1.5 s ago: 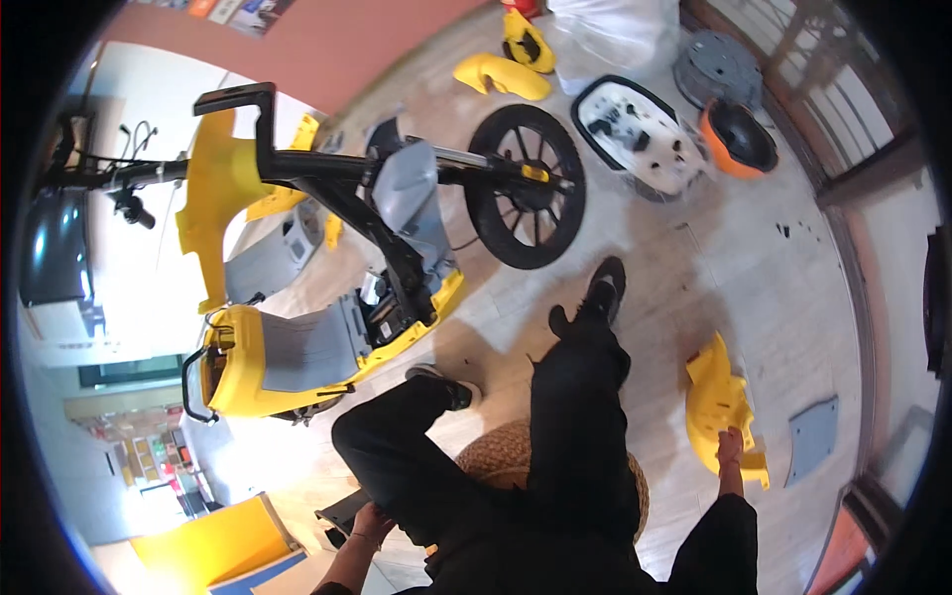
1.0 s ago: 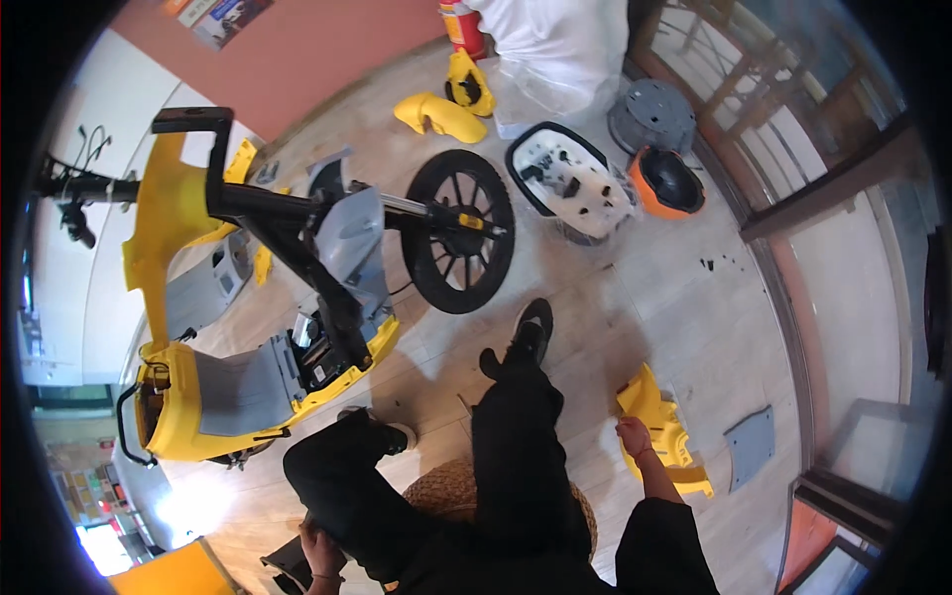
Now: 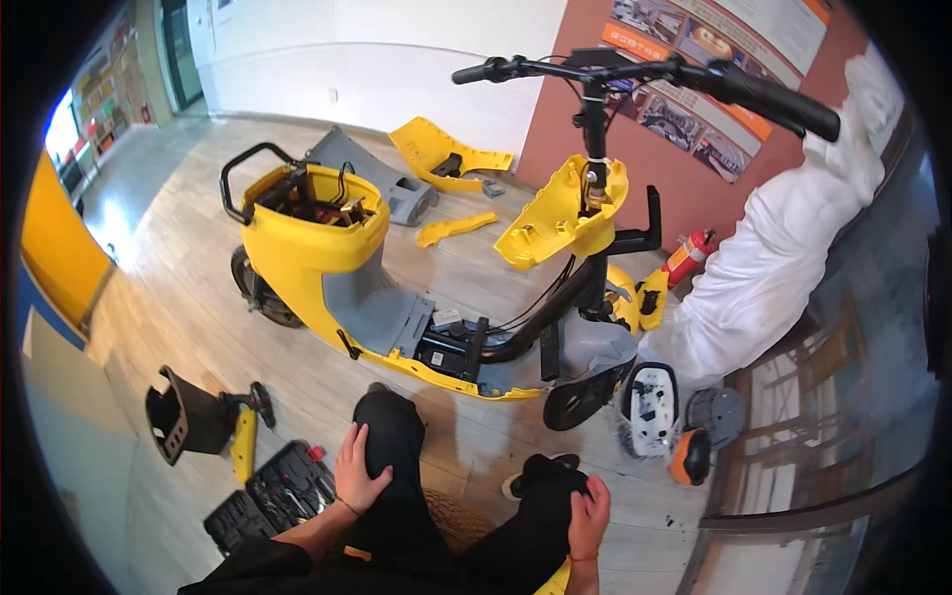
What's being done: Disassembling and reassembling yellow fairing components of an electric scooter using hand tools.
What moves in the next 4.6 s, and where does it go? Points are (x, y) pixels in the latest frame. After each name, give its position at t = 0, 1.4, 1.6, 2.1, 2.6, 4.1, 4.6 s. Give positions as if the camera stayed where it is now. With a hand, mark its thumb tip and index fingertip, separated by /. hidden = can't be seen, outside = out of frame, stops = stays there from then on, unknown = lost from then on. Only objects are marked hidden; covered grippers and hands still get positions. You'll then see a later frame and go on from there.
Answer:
yellow handlebar cover: (565, 220) (610, 158) (616, 132) (609, 110) (599, 124) (577, 194) (577, 194)
left hand: (389, 472)/(363, 427) (347, 465)/(320, 431) (345, 466)/(318, 432) (338, 463)/(312, 431) (339, 463)/(313, 432) (288, 519)/(292, 513) (299, 517)/(303, 511)
right hand: (572, 497)/(591, 480) (678, 170)/(657, 164) (711, 131)/(688, 130) (714, 94)/(687, 93) (689, 88)/(670, 107) (478, 493)/(470, 490) (482, 497)/(477, 494)

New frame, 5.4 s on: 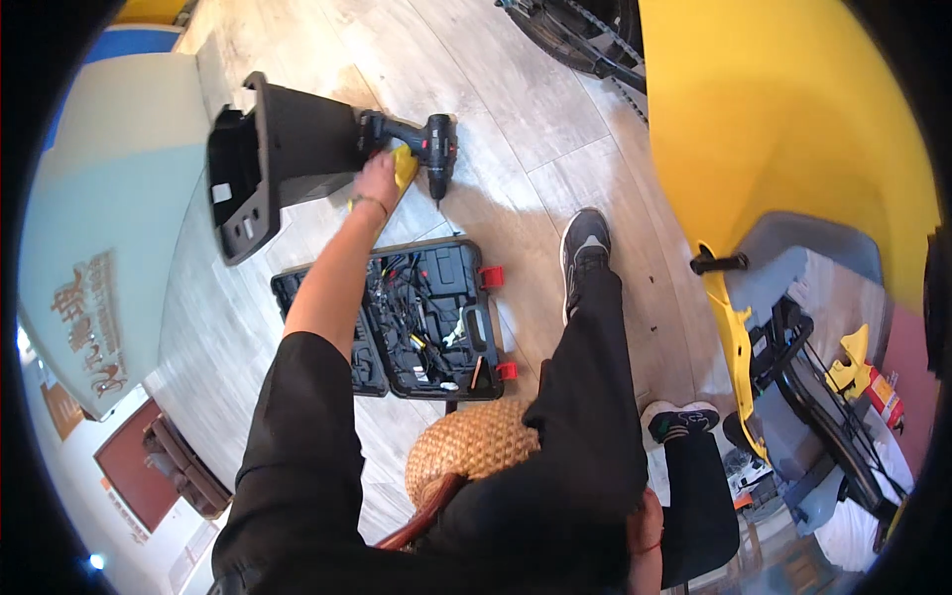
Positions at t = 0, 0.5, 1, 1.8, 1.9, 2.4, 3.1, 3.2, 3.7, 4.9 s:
black cordless drill: (424, 144) (426, 155) (400, 183) (680, 573) (686, 571) (684, 547) (674, 526) (674, 525) (662, 559) (656, 586)
left hand: (389, 178)/(391, 160) (400, 155)/(412, 132) (356, 211)/(360, 169) (608, 586)/(630, 579) (632, 518)/(635, 508) (616, 344)/(606, 339) (611, 323)/(610, 314) (616, 321)/(614, 312) (645, 393)/(642, 387) (719, 527)/(715, 528)
right hand: (643, 493)/(639, 483) (647, 476)/(645, 467) (617, 490)/(626, 477) (666, 562)/(681, 541) (677, 563)/(687, 543) (676, 555)/(658, 535) (644, 538)/(637, 534) (643, 536)/(636, 542) (634, 565)/(635, 539) (641, 572)/(638, 570)

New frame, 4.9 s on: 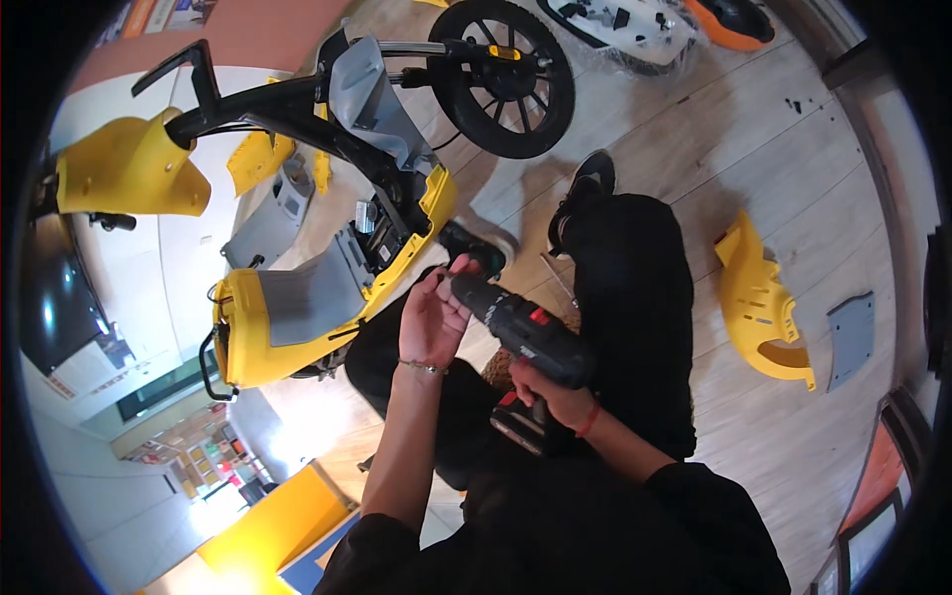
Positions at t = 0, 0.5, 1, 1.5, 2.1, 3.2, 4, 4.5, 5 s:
black cordless drill: (533, 345) (548, 334) (543, 334) (531, 315) (512, 242) (507, 240) (526, 252) (555, 298) (527, 300)
small black screw: (443, 274) (460, 250) (454, 239) (461, 234) (444, 178) (440, 178) (467, 185) (303, 288) hidden
left hand: (431, 277)/(446, 271) (445, 243)/(461, 238) (440, 241)/(455, 230) (448, 230)/(461, 231) (441, 184)/(450, 179) (435, 183)/(443, 176) (460, 188)/(471, 187) (305, 298)/(307, 297) (465, 359)/(469, 357)
right hand: (511, 368)/(511, 372) (525, 360)/(516, 350) (521, 367)/(520, 363) (514, 348)/(512, 326) (502, 250)/(483, 249) (498, 249)/(477, 245) (533, 269)/(504, 269) (567, 314)/(536, 309) (537, 317)/(529, 317)

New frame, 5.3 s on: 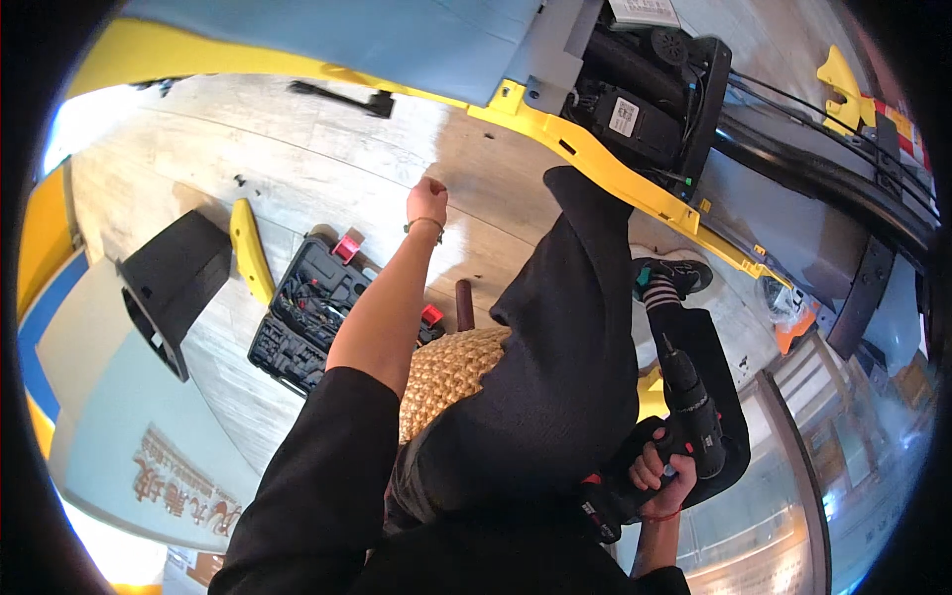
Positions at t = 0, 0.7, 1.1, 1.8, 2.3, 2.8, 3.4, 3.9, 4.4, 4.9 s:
black cordless drill: (684, 424) (664, 440) (645, 468) (650, 425) (628, 416) (619, 416) (666, 396) (657, 399) (646, 395) (647, 395)
small black screw: (488, 135) (486, 170) (484, 202) hidden hidden (647, 242) (772, 337) (789, 366) (790, 359) (792, 367)
left hand: (441, 192)/(439, 189) (481, 157)/(485, 142) (445, 196)/(448, 190) (676, 309)/(668, 311) (602, 238)/(596, 234) (621, 230)/(618, 222) (735, 291)/(735, 298) (760, 315)/(763, 322) (760, 314)/(758, 311) (768, 319)/(762, 325)
right hand: (681, 457)/(660, 434) (653, 472)/(631, 449) (633, 485)/(618, 462) (636, 440)/(632, 421) (622, 431)/(620, 441) (614, 430)/(610, 437) (650, 420)/(654, 410) (639, 432)/(651, 401) (632, 430)/(628, 402) (631, 427)/(635, 400)

